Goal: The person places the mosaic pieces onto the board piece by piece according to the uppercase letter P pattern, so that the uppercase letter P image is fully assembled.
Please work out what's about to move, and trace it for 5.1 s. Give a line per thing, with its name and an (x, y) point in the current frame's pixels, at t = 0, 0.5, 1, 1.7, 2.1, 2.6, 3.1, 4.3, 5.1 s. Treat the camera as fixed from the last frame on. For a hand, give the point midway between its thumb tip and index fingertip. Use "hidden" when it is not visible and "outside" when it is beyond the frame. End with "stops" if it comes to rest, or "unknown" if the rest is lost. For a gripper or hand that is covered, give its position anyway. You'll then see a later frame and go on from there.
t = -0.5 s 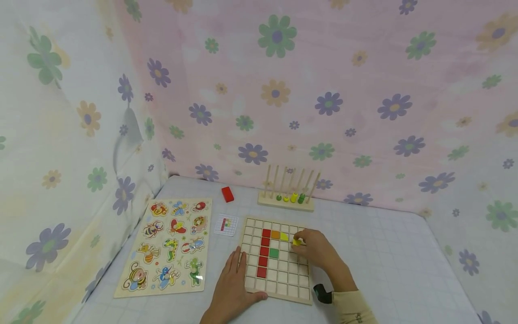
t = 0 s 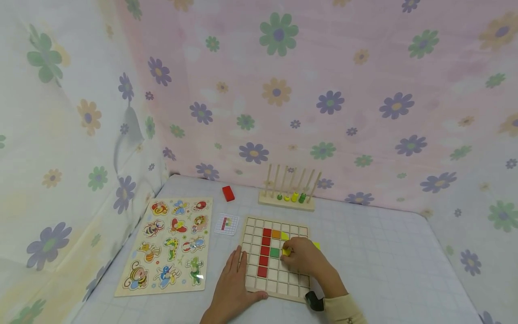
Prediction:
right hand: (286, 256) (285, 256) (284, 258) (284, 257) (283, 257) (283, 257) (298, 247) (323, 250) (325, 251)

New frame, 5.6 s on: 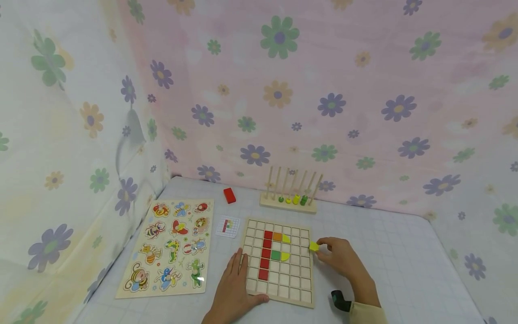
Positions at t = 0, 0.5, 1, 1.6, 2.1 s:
yellow square mosaic piece: (314, 247) (297, 247) (289, 248) stops
right hand: (321, 250) (304, 251) (296, 250) stops

